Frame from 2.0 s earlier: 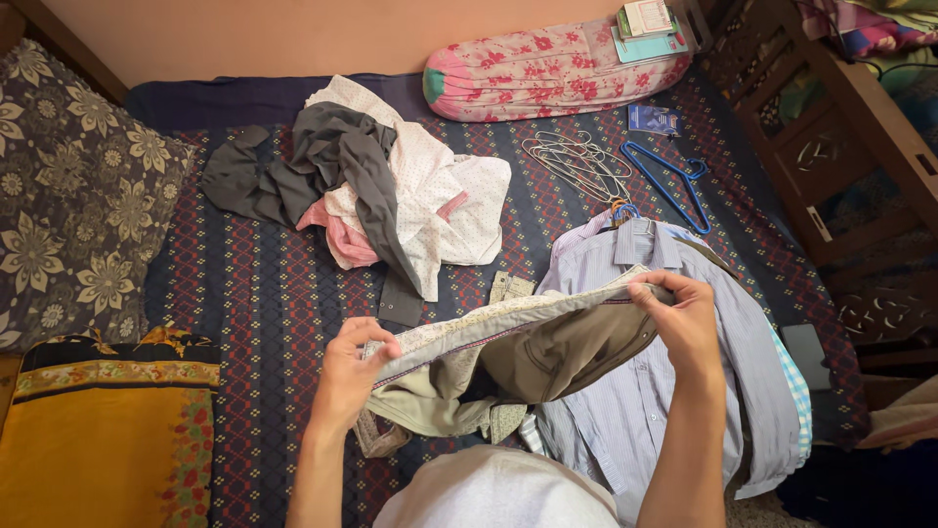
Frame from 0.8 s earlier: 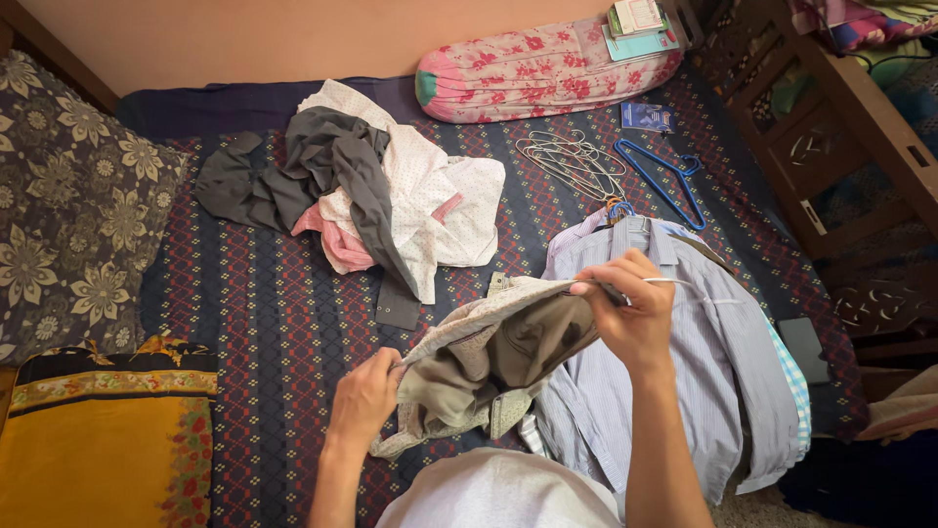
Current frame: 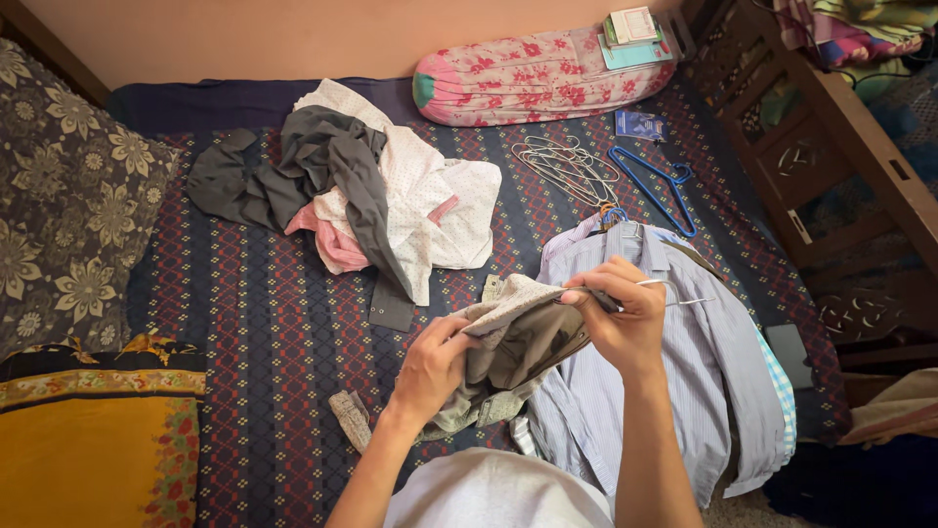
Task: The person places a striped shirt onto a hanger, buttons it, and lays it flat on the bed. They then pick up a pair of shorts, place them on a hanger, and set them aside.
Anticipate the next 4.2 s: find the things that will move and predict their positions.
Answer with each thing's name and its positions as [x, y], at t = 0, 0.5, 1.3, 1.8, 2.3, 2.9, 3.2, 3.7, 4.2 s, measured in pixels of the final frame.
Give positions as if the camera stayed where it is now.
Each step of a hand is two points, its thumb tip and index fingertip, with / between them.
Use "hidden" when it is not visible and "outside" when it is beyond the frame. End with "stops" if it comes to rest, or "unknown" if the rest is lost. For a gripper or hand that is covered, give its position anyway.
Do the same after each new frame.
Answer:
khaki shorts: [509, 346] [505, 353] [511, 350] [510, 352] [517, 349] [500, 377] [490, 365] [489, 342] [478, 338]
white wire hanger: [663, 293] [666, 290] [675, 287] [681, 288] [682, 288] [576, 299] [533, 303] [570, 271] [610, 255]
left hand: [459, 345]/[470, 339] [459, 353]/[444, 337] [455, 367]/[453, 361] [464, 367]/[470, 368] [473, 355]/[462, 348] [486, 319]/[490, 312] [470, 314]/[470, 307] [457, 350]/[472, 338] [382, 345]/[397, 335]
right hand: [560, 291]/[569, 284] [577, 292]/[586, 285] [588, 290]/[597, 284] [595, 288]/[604, 283] [598, 289]/[605, 285] [510, 340]/[514, 299] [509, 320]/[494, 293] [554, 281]/[531, 260] [587, 267]/[567, 242]

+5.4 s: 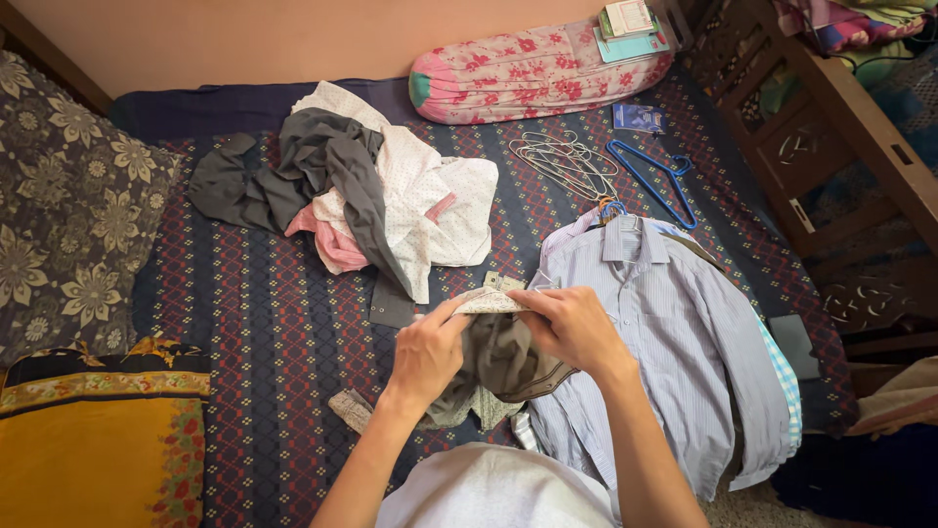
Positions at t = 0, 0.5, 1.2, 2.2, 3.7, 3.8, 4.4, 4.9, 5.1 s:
khaki shorts: [495, 356] [463, 352] [463, 344] [474, 351] [491, 183] [480, 173] [398, 247] [426, 301] [449, 300]
white wire hanger: hidden hidden [549, 352] [545, 312] [476, 167] [464, 172] [385, 206] [429, 251] [455, 266]
left hand: [457, 327]/[468, 315] [431, 291]/[433, 275] [432, 292]/[436, 264] [448, 321]/[445, 276] [339, 160]/[341, 150] [310, 146]/[312, 136] [311, 196]/[299, 184] [374, 270]/[373, 256] [390, 272]/[390, 263]
right hand: [526, 315]/[509, 292] [741, 294]/[716, 258] [781, 406]/[775, 438] [739, 336]/[706, 367] outside outside [539, 233]/[530, 223] [423, 228]/[422, 209] [426, 221]/[439, 217]

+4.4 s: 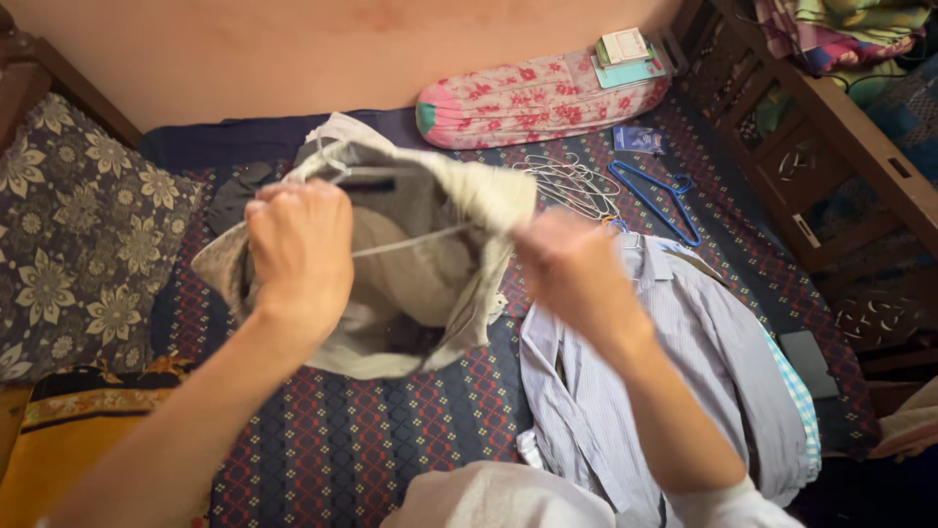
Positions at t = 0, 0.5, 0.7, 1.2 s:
khaki shorts: [396, 257] [423, 309] [446, 308] [454, 281]
white wire hanger: [384, 217] [426, 260] [451, 275] [473, 219]
left hand: [312, 207]/[300, 197] [373, 279]/[372, 265] [388, 281]/[389, 272] [355, 282]/[360, 268]
right hand: [533, 241]/[524, 231] [419, 238]/[417, 220] [423, 231]/[435, 227] [495, 172]/[498, 160]

